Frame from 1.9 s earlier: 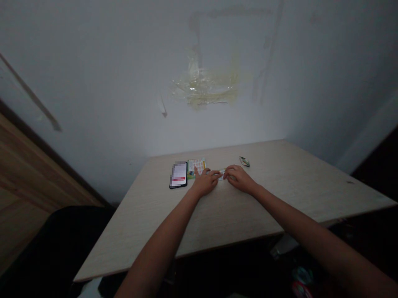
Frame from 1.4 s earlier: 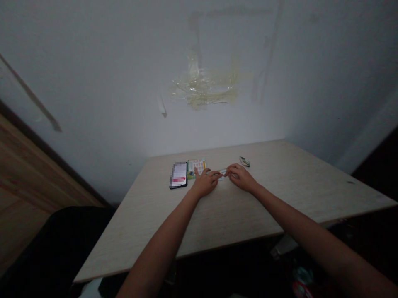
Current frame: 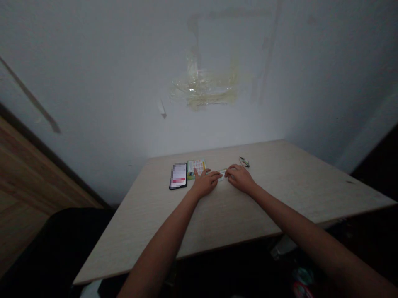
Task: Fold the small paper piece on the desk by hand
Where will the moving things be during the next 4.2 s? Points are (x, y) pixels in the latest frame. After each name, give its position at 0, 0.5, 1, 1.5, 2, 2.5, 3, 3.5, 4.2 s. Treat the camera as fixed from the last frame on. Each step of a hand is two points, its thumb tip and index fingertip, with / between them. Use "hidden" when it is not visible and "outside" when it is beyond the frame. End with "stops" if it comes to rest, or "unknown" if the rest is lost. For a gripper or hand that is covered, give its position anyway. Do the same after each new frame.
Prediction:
right hand: (230, 177)/(226, 176) (230, 172)/(227, 172) (233, 171)/(229, 169) (228, 177)/(223, 176) (225, 179)/(222, 177) (222, 181)/(221, 180) (224, 180)/(222, 180) stops

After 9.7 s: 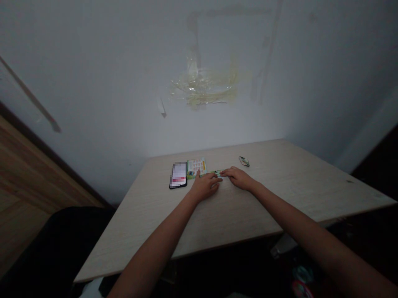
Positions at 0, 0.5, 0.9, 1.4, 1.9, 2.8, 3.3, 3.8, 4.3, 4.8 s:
left hand: (218, 185)/(223, 181) (216, 181)/(220, 180) (218, 183)/(221, 180) (215, 182)/(219, 179) (211, 180)/(214, 176) (214, 179)/(217, 176) (214, 180)/(217, 177) (216, 182)/(218, 177) (218, 185)/(221, 178) (219, 186)/(222, 179)

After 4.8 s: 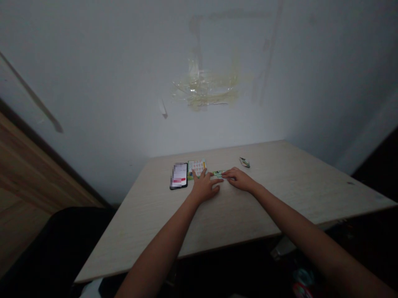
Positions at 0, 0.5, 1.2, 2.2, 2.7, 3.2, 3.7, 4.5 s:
left hand: (219, 187)/(223, 180) (217, 184)/(223, 180) (215, 183)/(219, 178) (216, 182)/(216, 175) (216, 182)/(217, 177) (216, 183)/(217, 176) (216, 184)/(218, 177) (218, 185)/(220, 178)

